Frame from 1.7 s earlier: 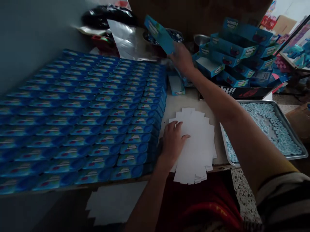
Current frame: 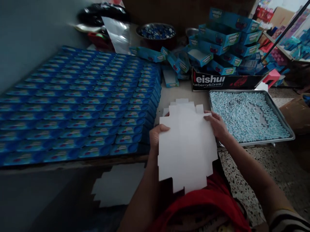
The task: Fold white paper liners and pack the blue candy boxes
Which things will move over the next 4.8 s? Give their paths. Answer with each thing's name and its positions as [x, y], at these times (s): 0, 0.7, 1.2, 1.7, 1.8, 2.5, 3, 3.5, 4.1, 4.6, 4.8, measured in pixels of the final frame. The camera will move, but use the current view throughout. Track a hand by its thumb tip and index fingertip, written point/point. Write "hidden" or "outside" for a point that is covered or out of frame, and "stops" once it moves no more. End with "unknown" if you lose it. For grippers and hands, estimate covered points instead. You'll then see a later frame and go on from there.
blue and white folding candy box: [186, 148] [188, 155] [194, 153] [195, 157] [197, 159] [187, 145] [196, 124] [191, 140] [194, 153] [196, 155] [197, 157]
left hand: [172, 124]/[177, 119] [177, 137]/[181, 128] [181, 123]/[181, 128] [181, 134]/[183, 125] [182, 135]/[184, 125] [151, 156]/[158, 151] [182, 116]/[175, 114] [183, 137]/[182, 118] [184, 142]/[186, 133] [185, 131]/[185, 134] [185, 138]/[187, 134]
right hand: [205, 118]/[204, 113] [196, 128]/[194, 130] [198, 128]/[196, 119] [188, 129]/[188, 127] [188, 132]/[189, 129] [206, 122]/[204, 118] [206, 117]/[212, 113] [201, 129]/[198, 119] [199, 133]/[195, 131] [197, 134]/[195, 126] [192, 133]/[192, 132]

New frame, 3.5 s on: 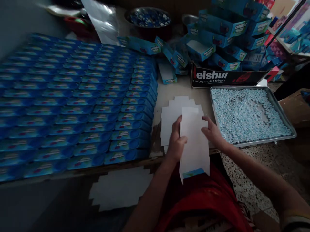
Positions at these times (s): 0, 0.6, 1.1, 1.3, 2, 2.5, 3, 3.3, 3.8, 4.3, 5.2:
blue and white folding candy box: [194, 143] [198, 156] [200, 159] [201, 160] [200, 154] [189, 134] [188, 132] [186, 133] [197, 144] [189, 133] [186, 132]
left hand: [185, 139]/[183, 118] [186, 144]/[188, 135] [187, 134]/[187, 136] [187, 139]/[188, 136] [173, 159]/[184, 153] [192, 137]/[188, 140] [190, 146]/[185, 145] [188, 143]/[184, 145] [181, 145]/[184, 152] [185, 139]/[185, 135] [186, 142]/[182, 141]
right hand: [203, 129]/[200, 119] [201, 133]/[196, 132] [200, 135]/[196, 127] [193, 134]/[193, 132] unknown

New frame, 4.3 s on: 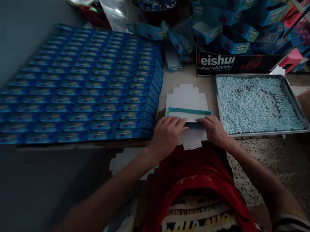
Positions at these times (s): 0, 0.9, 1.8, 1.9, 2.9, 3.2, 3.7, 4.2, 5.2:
blue and white folding candy box: [189, 118] [188, 118] [158, 19] stops
blue and white folding candy box: hidden hidden [190, 117] [190, 117] [192, 136] [188, 141] [192, 136] [192, 139] [198, 119]
left hand: [185, 122]/[185, 119] [188, 128]/[184, 127] [185, 108]/[173, 93] [184, 108]/[174, 94] unknown
right hand: [203, 124]/[196, 121] [190, 128]/[197, 126] [182, 74]/[183, 71] [192, 98]/[194, 88] [214, 107]/[211, 99] [204, 112]/[203, 106] [194, 111]/[192, 111] [194, 112]/[190, 106] [223, 101]/[222, 96]

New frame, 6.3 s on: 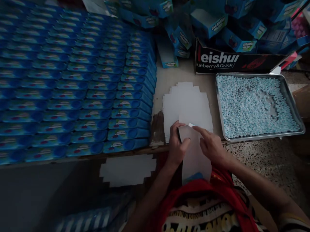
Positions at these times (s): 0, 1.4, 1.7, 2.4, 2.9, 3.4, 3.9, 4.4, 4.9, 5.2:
blue and white folding candy box: [196, 151] [198, 150] [198, 152] [198, 152] [197, 149] [184, 122] [183, 124] [183, 124] [184, 120] [187, 123]
left hand: [185, 138]/[184, 126] [184, 133]/[189, 123] [181, 134]/[189, 125] [186, 135]/[188, 131] [174, 152]/[180, 152] [193, 126]/[189, 130] [190, 139]/[184, 137] [187, 137]/[188, 135] [191, 113]/[194, 117] [187, 132]/[185, 133]
right hand: [203, 139]/[194, 126] [191, 125]/[192, 126] [204, 129]/[199, 117] [188, 125]/[189, 124] [181, 121]/[181, 124] [205, 132]/[201, 129] [193, 135]/[196, 132] [193, 135]/[196, 130] [208, 129]/[203, 130] [203, 130]/[199, 130]

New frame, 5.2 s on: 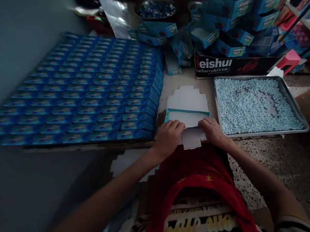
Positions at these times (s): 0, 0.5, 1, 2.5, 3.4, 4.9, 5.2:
blue and white folding candy box: [187, 120] [188, 119] [188, 118] [175, 24] stops
blue and white folding candy box: hidden hidden hidden [189, 117] [190, 138] stops
left hand: [185, 125]/[184, 126] [185, 126]/[182, 123] [184, 128]/[181, 128] [181, 102]/[174, 86] [176, 111]/[172, 107] [177, 106]/[179, 110] [179, 114]/[180, 112]
right hand: [200, 125]/[198, 125] [196, 129]/[195, 127] [192, 128]/[196, 127] unknown

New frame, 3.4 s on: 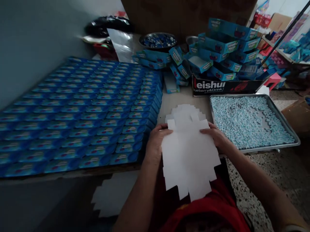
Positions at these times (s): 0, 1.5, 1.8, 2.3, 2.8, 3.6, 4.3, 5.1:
blue and white folding candy box: [189, 159] [191, 159] [190, 160] [193, 160] [190, 164] [184, 143] [194, 162] [199, 165]
left hand: [175, 131]/[171, 127] [176, 126]/[178, 130] [177, 133]/[179, 131] [172, 134]/[174, 128] [175, 135]/[172, 128] [173, 138]/[167, 132] [182, 146]/[183, 135] [187, 140]/[187, 140]
right hand: [200, 132]/[199, 125] [192, 132]/[191, 132] [188, 128]/[190, 130] [181, 132]/[182, 132] [179, 133]/[179, 134] [203, 145]/[208, 139] [198, 136]/[193, 135] [202, 142]/[200, 130]

